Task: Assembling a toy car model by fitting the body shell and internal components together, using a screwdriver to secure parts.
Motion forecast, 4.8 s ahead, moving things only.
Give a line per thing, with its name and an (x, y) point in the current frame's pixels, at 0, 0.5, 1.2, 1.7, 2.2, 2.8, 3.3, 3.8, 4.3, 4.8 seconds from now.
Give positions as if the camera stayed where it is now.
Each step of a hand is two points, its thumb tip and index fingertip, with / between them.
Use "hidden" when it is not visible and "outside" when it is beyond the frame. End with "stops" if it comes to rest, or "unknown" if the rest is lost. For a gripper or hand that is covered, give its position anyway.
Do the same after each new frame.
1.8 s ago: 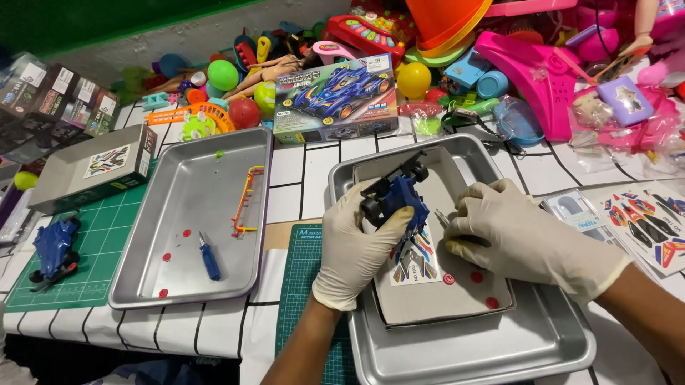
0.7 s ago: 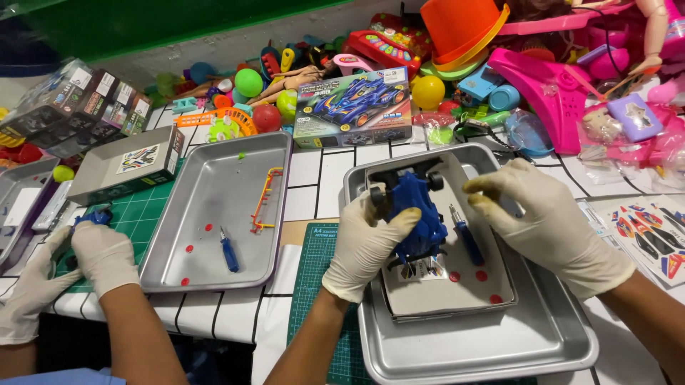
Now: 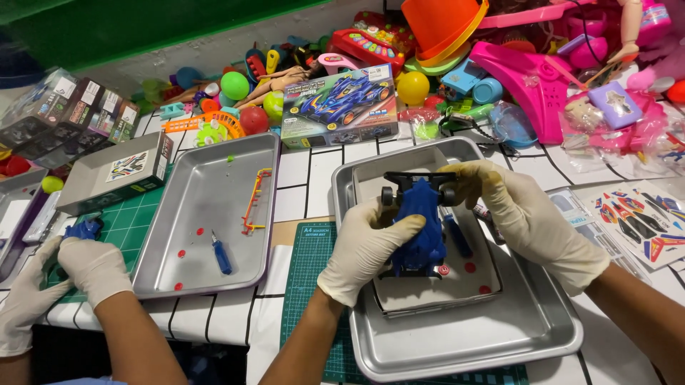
blue toy car model: (418, 222) (425, 223) (416, 217) (416, 217) (419, 220) (441, 264) (445, 278) (442, 277) (444, 279) (440, 265)
left hand: (421, 217)/(421, 205) (442, 229)/(430, 205) (421, 218)/(419, 199) (421, 220)/(419, 200) (426, 224)/(423, 204) (435, 272)/(450, 253) (435, 282)/(449, 267) (435, 280)/(447, 269) (435, 284)/(453, 262) (438, 269)/(451, 248)
right hand: (489, 179)/(445, 177) (430, 224)/(425, 193) (447, 206)/(442, 184) (444, 212)/(437, 184) (475, 185)/(442, 186) (509, 287)/(418, 196) (490, 312)/(426, 193) (483, 309)/(422, 196) (468, 311)/(414, 208) (463, 295)/(417, 192)

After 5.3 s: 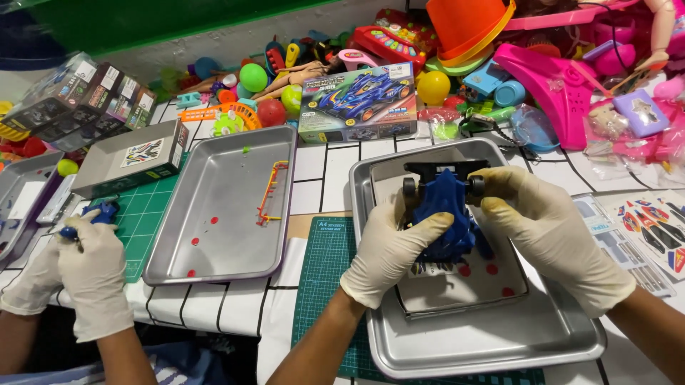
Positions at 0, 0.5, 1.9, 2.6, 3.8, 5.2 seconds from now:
blue toy car model: (443, 212) (446, 211) (459, 222) (449, 237) (456, 244) (458, 246)
left hand: (450, 213)/(445, 190) (452, 214)/(447, 190) (463, 227)/(461, 199) (453, 217)/(448, 205) (450, 221)/(462, 208) (447, 224)/(450, 216)
right hand: (484, 201)/(474, 178) (491, 189)/(476, 188) (472, 220)/(463, 193) (470, 218)/(458, 191) (470, 224)/(462, 211) (468, 223)/(462, 211)

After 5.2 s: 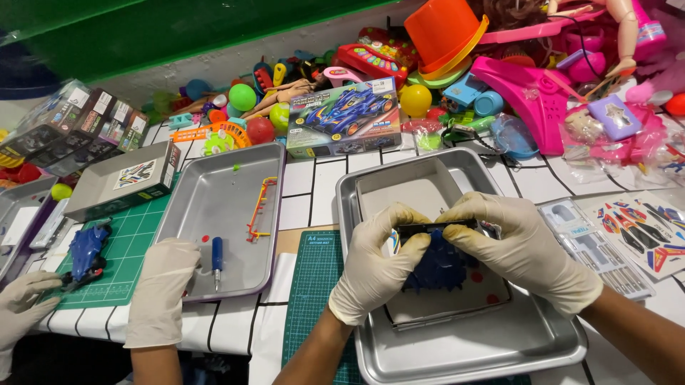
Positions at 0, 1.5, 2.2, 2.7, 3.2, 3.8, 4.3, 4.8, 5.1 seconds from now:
blue toy car model: (438, 256) (437, 255) (438, 254) (438, 254) (437, 252) (437, 255) (434, 250) (429, 244) (430, 245)
left hand: (425, 235)/(428, 227) (428, 245)/(429, 230) (427, 245)/(430, 227) (428, 245)/(431, 226) (429, 243)/(429, 227) (427, 241)/(428, 224) (430, 237)/(428, 220) (422, 224)/(416, 204) (430, 227)/(426, 205)
right hand: (448, 233)/(441, 221) (446, 234)/(442, 224) (446, 234)/(441, 224) (444, 235)/(440, 223) (469, 224)/(440, 219) (464, 229)/(438, 217) (450, 228)/(449, 232) (437, 240)/(439, 214) (432, 249)/(426, 206)

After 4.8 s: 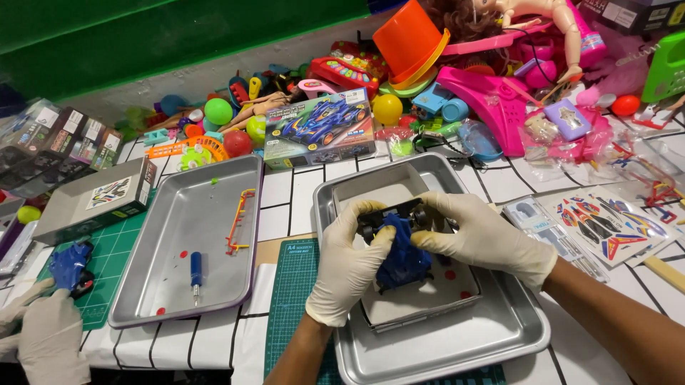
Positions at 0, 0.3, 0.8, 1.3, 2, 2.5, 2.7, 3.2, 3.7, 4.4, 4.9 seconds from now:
blue toy car model: (400, 246) (401, 247) (407, 235) (394, 222) (372, 208) (361, 214) (363, 213) (396, 230) (399, 240) stops
small red roller: hidden hidden hidden hidden (420, 271) (419, 233) (427, 222) (434, 198) stops
left hand: (392, 227)/(386, 208) (400, 229)/(395, 209) (415, 239)/(390, 198) (410, 236)/(387, 197) (391, 214)/(356, 185) (385, 219)/(342, 185) (389, 220)/(347, 184) (410, 246)/(401, 214) (414, 257)/(411, 224) (415, 260)/(413, 223) (419, 264)/(418, 228)
right hand: (408, 242)/(409, 217) (404, 250)/(397, 209) (406, 239)/(406, 196) (412, 217)/(412, 187) (423, 274)/(422, 267) (424, 240)/(421, 231) (430, 229)/(423, 206) (435, 203)/(436, 188) (436, 200)/(437, 187) (433, 200)/(438, 186) (433, 202)/(441, 193)

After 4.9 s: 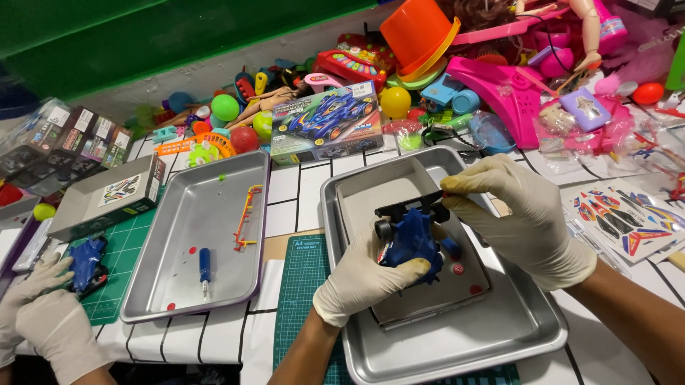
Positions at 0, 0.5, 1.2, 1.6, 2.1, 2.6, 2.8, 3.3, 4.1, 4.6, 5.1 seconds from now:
blue toy car model: (412, 238) (411, 250) (410, 255) (372, 225) (375, 228) (376, 228) (377, 229) (389, 233) (402, 229) (411, 236) (411, 237)
small red roller: (446, 194) (438, 194) (434, 198) (373, 165) (381, 169) (381, 170) (383, 170) (397, 176) (422, 189) (434, 196) (435, 196)
left hand: (430, 260)/(429, 222) (429, 247)/(433, 217) (426, 251)/(426, 198) (381, 215)/(380, 194) (403, 213)/(391, 193) (405, 216)/(393, 194) (405, 215)/(394, 196) (405, 225)/(395, 176) (420, 243)/(413, 186) (428, 252)/(421, 192) (429, 252)/(422, 191)
right hand: (445, 196)/(453, 186) (439, 198)/(439, 183) (438, 206)/(436, 180) (438, 223)/(429, 220) (439, 267)/(445, 260) (442, 258)/(443, 244) (434, 256)/(431, 241) (440, 209)/(432, 198) (449, 195)/(452, 175) (449, 195)/(453, 179) (446, 197)/(453, 184)

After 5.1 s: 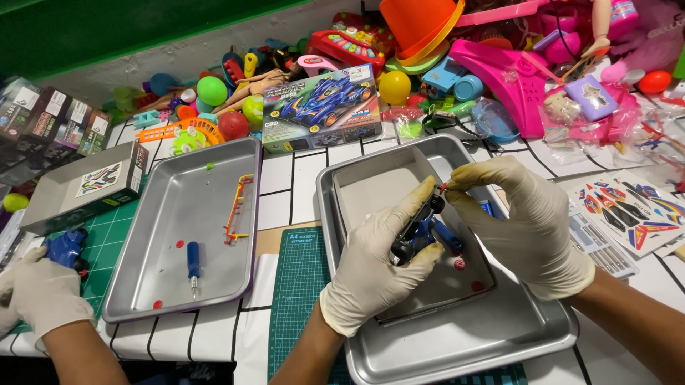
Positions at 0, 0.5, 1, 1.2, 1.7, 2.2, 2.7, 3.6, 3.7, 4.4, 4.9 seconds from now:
right hand: (454, 188)/(463, 175) (459, 184)/(464, 184) (460, 187)/(457, 190) (461, 185)/(462, 182) (451, 193)/(455, 189) (454, 186)/(462, 184) (461, 187)/(465, 184) (452, 189)/(458, 186) stops

